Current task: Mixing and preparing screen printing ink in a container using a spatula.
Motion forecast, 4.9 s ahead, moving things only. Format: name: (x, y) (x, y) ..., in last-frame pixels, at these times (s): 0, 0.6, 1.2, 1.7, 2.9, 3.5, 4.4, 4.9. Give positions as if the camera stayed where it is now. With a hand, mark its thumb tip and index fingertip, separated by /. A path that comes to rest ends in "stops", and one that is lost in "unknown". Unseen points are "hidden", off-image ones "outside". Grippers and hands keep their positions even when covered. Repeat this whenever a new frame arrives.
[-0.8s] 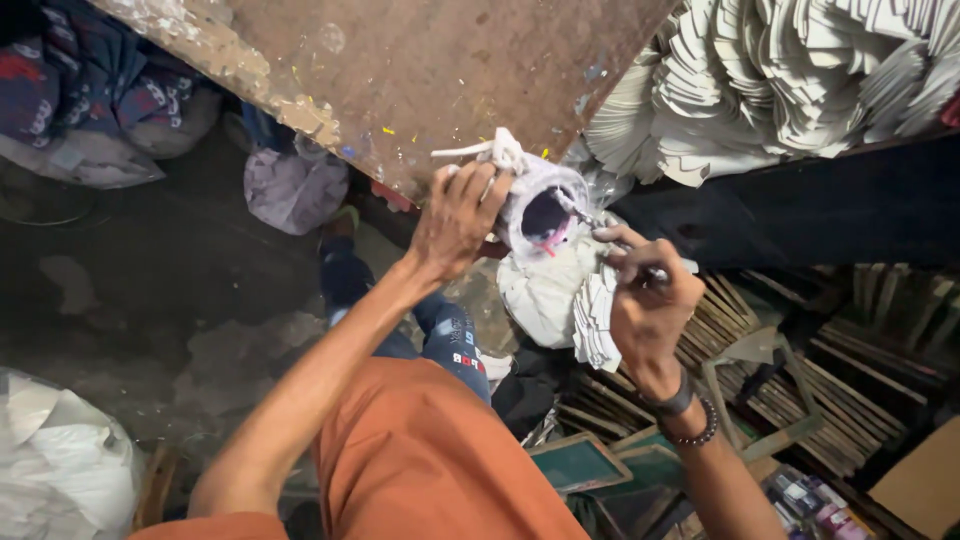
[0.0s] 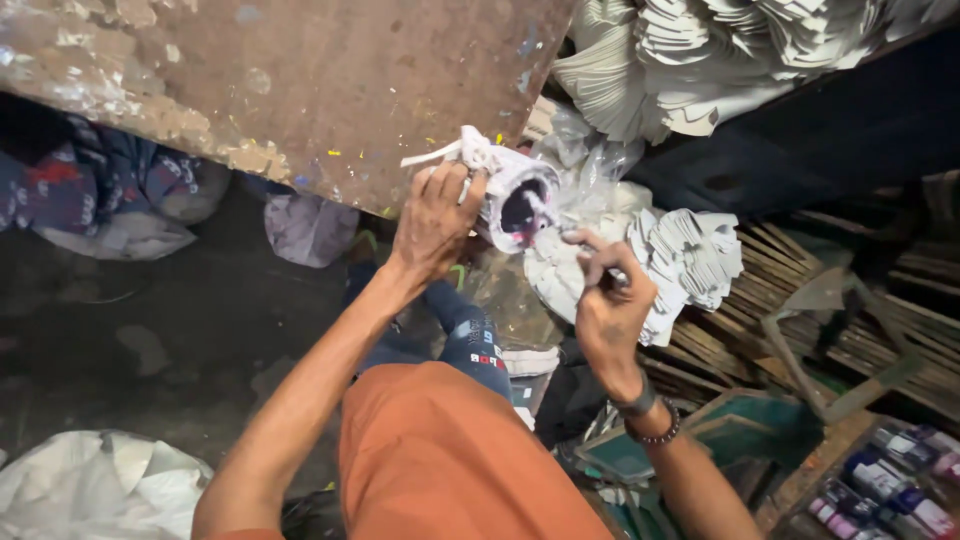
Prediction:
white plastic ink container: (513, 198) (519, 201) (523, 208) (505, 222) (477, 200) (472, 194) (462, 189) (445, 183)
ink-covered metal spatula: (571, 237) (602, 234) (585, 252) (587, 248) (544, 250) (568, 235) (565, 220) (515, 174)
left hand: (467, 216)/(481, 172) (480, 225)/(490, 173) (480, 227)/(497, 182) (482, 254)/(482, 197) (431, 216)/(444, 177) (423, 211)/(438, 172) (409, 215)/(417, 165) (392, 208)/(392, 165)
right hand: (596, 271)/(601, 281) (615, 268)/(624, 270) (604, 285)/(606, 286) (609, 300)/(608, 286) (566, 289)/(573, 288) (619, 245)/(633, 250) (631, 230)/(646, 235) (533, 180)/(541, 160)

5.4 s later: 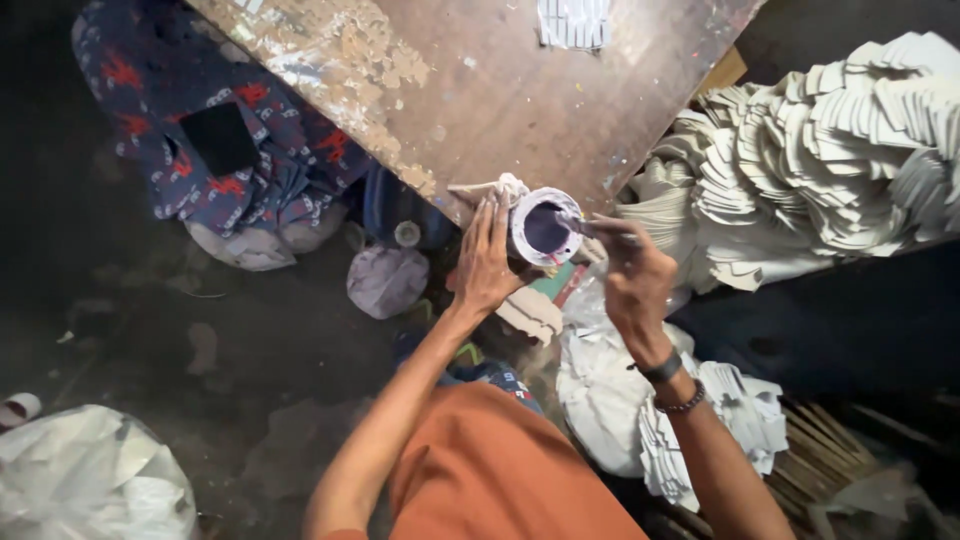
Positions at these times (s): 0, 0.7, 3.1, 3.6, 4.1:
white plastic ink container: (543, 226) (550, 227) (163, 515) outside outside
ink-covered metal spatula: (591, 229) (590, 227) (183, 463) outside outside
left hand: (549, 273)/(500, 193) (503, 250)/(495, 206) (233, 525)/(150, 513) outside outside

